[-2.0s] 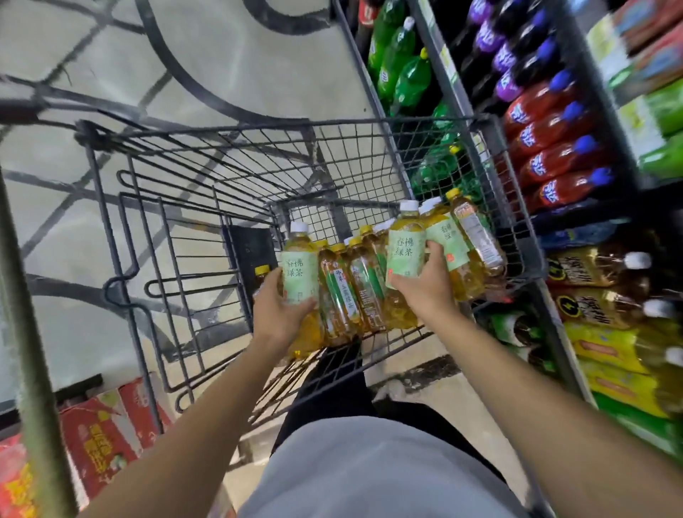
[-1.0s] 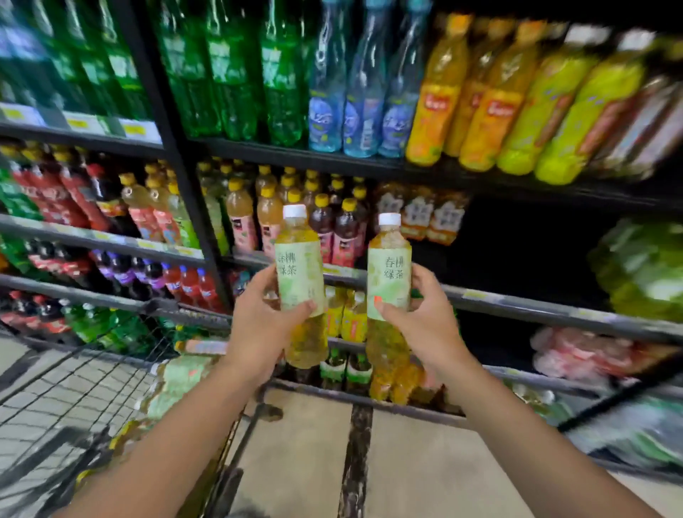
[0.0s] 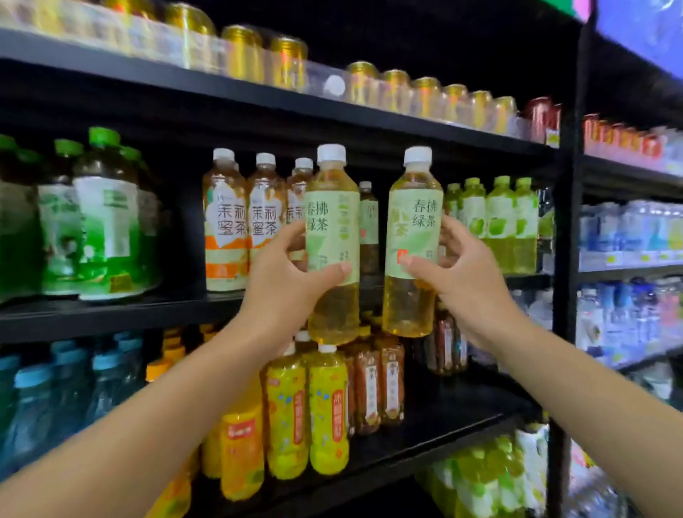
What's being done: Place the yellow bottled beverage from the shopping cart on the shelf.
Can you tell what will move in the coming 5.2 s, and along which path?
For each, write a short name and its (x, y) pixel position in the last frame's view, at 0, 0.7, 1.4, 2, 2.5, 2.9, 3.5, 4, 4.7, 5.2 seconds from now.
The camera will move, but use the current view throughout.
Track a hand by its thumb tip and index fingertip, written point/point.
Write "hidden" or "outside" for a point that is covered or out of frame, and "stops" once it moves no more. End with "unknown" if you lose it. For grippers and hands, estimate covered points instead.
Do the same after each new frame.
white-capped tea bottle with pale green label: (333, 246) (359, 212) (338, 229) (335, 232) (342, 227) (341, 230) (341, 230) hidden hidden hidden
white-capped tea bottle with pale green label: (413, 244) (388, 209) (360, 232) (358, 234) (355, 227) (352, 232) (352, 232) hidden hidden hidden
left hand: (347, 263)/(320, 215) (381, 228)/(366, 190) (369, 231)/(354, 209) (363, 238)/(347, 215) (374, 228)/(358, 216) (403, 273)/(389, 230) outside unknown
right hand: (402, 257)/(421, 213) (387, 217)/(402, 186) (381, 234)/(385, 213) (376, 237)/(385, 212) (385, 224)/(393, 203) (422, 240)/(410, 216) outside/(291, 445) unknown

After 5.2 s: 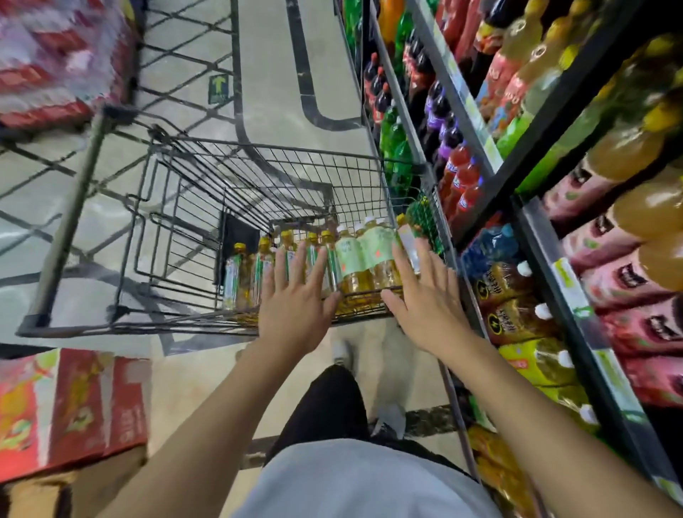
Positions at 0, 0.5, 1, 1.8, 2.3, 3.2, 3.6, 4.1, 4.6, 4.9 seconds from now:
white-capped tea bottle with pale green label: (352, 265) (352, 265) (352, 265) (349, 259) (358, 231) (439, 335) outside hidden hidden hidden
white-capped tea bottle with pale green label: (381, 256) (381, 256) (381, 256) (378, 253) (411, 238) (490, 403) outside hidden hidden hidden
left hand: (338, 285)/(322, 242) (345, 245)/(331, 224) (361, 265)/(330, 248) (361, 265)/(333, 251) (365, 241)/(355, 214) (440, 374)/(453, 307) outside unknown
right hand: (384, 286)/(399, 240) (361, 258)/(382, 233) (372, 273)/(391, 242) (374, 268)/(392, 235) (394, 242)/(429, 218) (451, 410)/(538, 408) outside unknown

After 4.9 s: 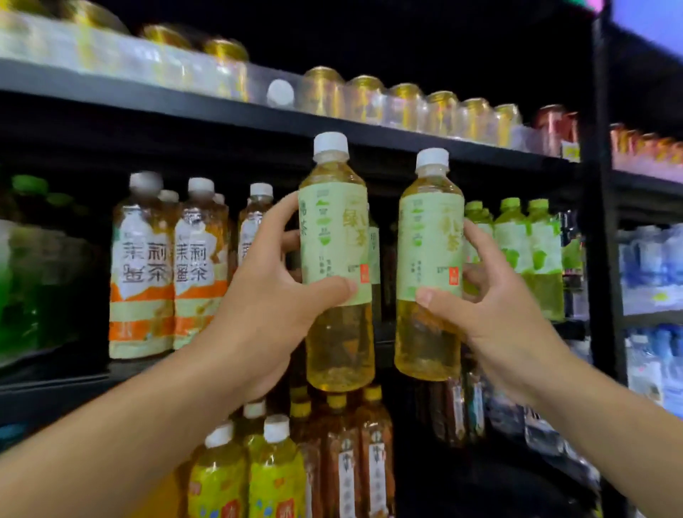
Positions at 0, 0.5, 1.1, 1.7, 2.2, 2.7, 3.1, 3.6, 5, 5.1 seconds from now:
white-capped tea bottle with pale green label: (336, 262) (325, 255) (316, 274) (316, 271) (312, 267) (312, 267) hidden hidden hidden hidden
white-capped tea bottle with pale green label: (430, 265) (380, 241) (352, 275) (348, 273) (339, 267) (339, 267) hidden hidden hidden hidden
left hand: (351, 280)/(316, 186) (362, 253)/(325, 185) (359, 272)/(337, 214) (360, 275)/(333, 226) (373, 311)/(340, 255) outside unknown
right hand: (419, 291)/(460, 214) (385, 254)/(420, 183) (377, 279)/(400, 225) (370, 282)/(395, 228) (404, 302)/(413, 250) outside/(299, 508) unknown

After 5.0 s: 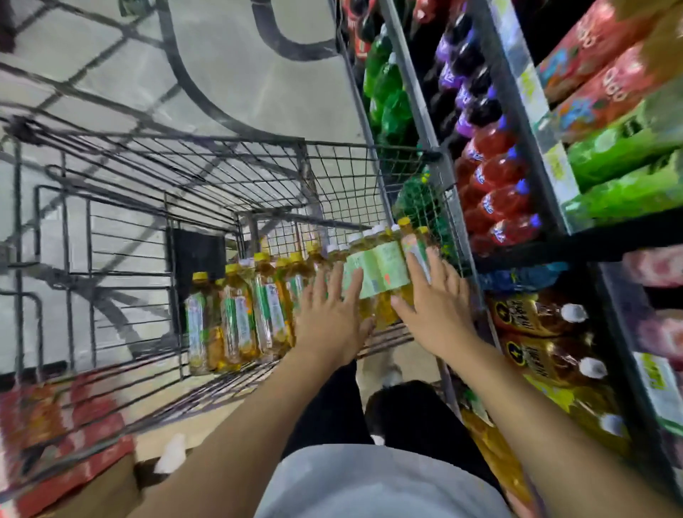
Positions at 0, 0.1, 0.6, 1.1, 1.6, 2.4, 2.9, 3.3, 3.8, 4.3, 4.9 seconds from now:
white-capped tea bottle with pale green label: (365, 276) (365, 276) (365, 276) (365, 276) (361, 276) (360, 268) (364, 252) (400, 362) outside outside hidden
white-capped tea bottle with pale green label: (392, 269) (392, 269) (392, 269) (392, 269) (385, 269) (395, 259) (425, 259) (518, 396) outside outside hidden
left hand: (374, 310)/(356, 263) (376, 297)/(359, 252) (380, 284)/(347, 262) (388, 296)/(345, 272) (379, 296)/(340, 275) (373, 286)/(354, 267) (360, 294)/(361, 245) (396, 427)/(393, 324) outside outside unknown
right hand: (392, 293)/(411, 248) (390, 284)/(408, 242) (376, 283)/(397, 241) (384, 265)/(397, 249) (376, 277)/(390, 251) (389, 265)/(396, 230) (421, 266)/(427, 233) (530, 417)/(531, 331) outside outside unknown

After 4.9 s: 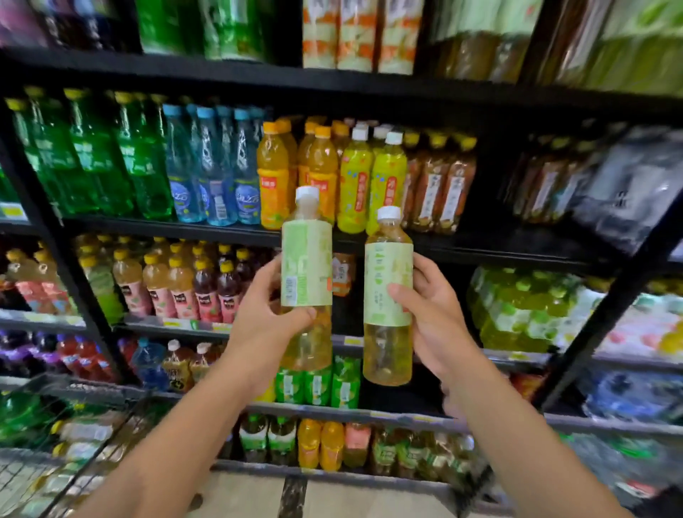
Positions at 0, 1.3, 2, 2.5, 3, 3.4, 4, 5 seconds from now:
white-capped tea bottle with pale green label: (306, 278) outside outside outside outside hidden hidden hidden
white-capped tea bottle with pale green label: (388, 296) outside outside outside outside hidden hidden hidden
left hand: (313, 314)/(294, 254) (506, 24)/outside (497, 32)/outside (506, 20)/outside (468, 147)/(453, 99) (429, 300)/(401, 266) (391, 477)/(335, 442) outside
right hand: (388, 287)/(398, 256) outside outside (532, 20)/outside (530, 153)/(543, 105) (459, 290)/(446, 260) (405, 445)/(387, 399) outside

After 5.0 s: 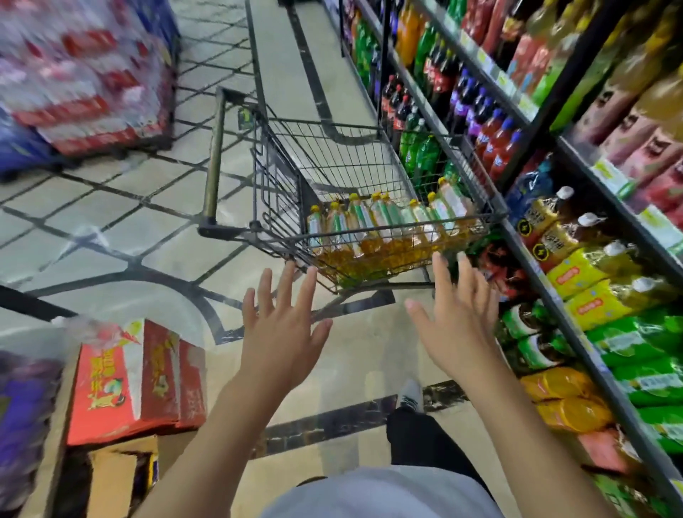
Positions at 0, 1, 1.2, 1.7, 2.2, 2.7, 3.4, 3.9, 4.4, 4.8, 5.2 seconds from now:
yellow-capped tea bottle with green and white label: (363, 224) (363, 224) (363, 224) (363, 224) (366, 222) (369, 205) (485, 129) outside hidden hidden hidden
yellow-capped tea bottle with green and white label: hidden (383, 219) (383, 219) (383, 219) (384, 218) (388, 197) (518, 126) outside hidden hidden hidden
left hand: (330, 309)/(310, 262) (368, 189)/(353, 171) (369, 205)/(349, 187) (369, 221)/(348, 218) (373, 220)/(355, 211) (368, 201)/(359, 193) (476, 130)/(486, 108) outside unknown
right hand: (412, 295)/(442, 251) (381, 178)/(397, 151) (378, 202)/(393, 181) (380, 219)/(394, 214) (382, 221)/(391, 216) (389, 204)/(396, 193) (505, 137)/(534, 131) outside unknown

